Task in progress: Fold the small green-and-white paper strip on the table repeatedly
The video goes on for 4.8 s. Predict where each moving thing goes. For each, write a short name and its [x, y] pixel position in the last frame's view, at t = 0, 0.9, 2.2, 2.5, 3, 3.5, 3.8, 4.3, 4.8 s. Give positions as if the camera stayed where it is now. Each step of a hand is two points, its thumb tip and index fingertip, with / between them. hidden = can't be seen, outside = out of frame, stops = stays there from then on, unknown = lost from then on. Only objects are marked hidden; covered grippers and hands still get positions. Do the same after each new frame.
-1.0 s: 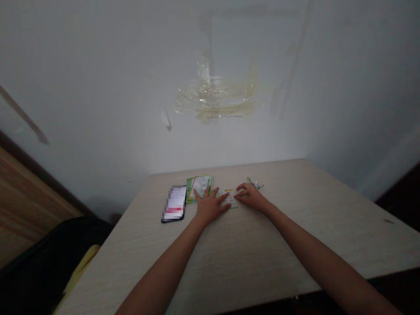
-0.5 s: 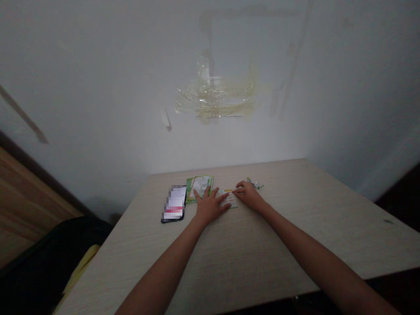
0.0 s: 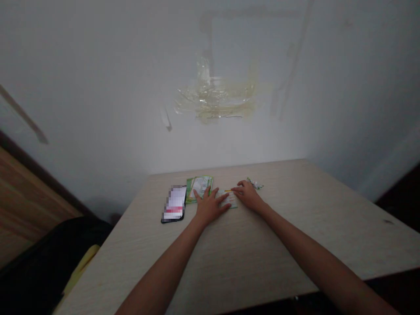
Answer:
right hand: [235, 191]/[231, 189] [235, 200]/[232, 197] [235, 208]/[230, 201] [234, 206]/[230, 202] [234, 201]/[232, 203] [235, 200]/[233, 200] [237, 196]/[235, 196] [245, 190]/[240, 180] [243, 193]/[241, 193]

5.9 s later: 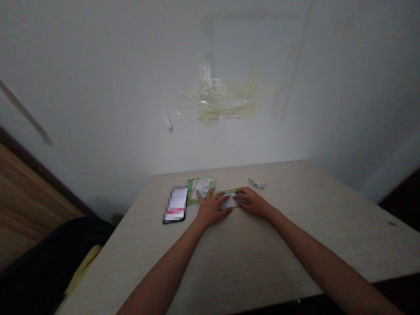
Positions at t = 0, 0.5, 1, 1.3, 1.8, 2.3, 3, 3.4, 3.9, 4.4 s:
left hand: [231, 209]/[231, 197] [231, 209]/[231, 199] [230, 205]/[230, 200] [229, 203]/[229, 199] [226, 198]/[227, 194] [227, 202]/[228, 197] [228, 201]/[230, 200] [228, 202]/[230, 199] [231, 205]/[233, 202] [230, 205]/[232, 202]

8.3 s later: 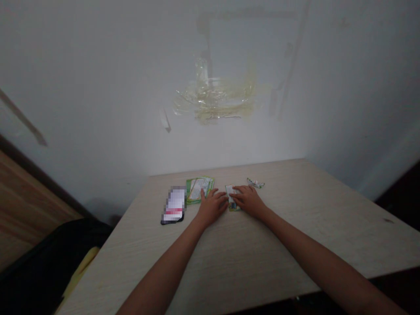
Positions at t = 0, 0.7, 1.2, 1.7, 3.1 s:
right hand: [234, 199]/[229, 196] [236, 197]/[233, 195] [236, 197]/[233, 197] [237, 196]/[235, 197] [239, 203]/[240, 206]

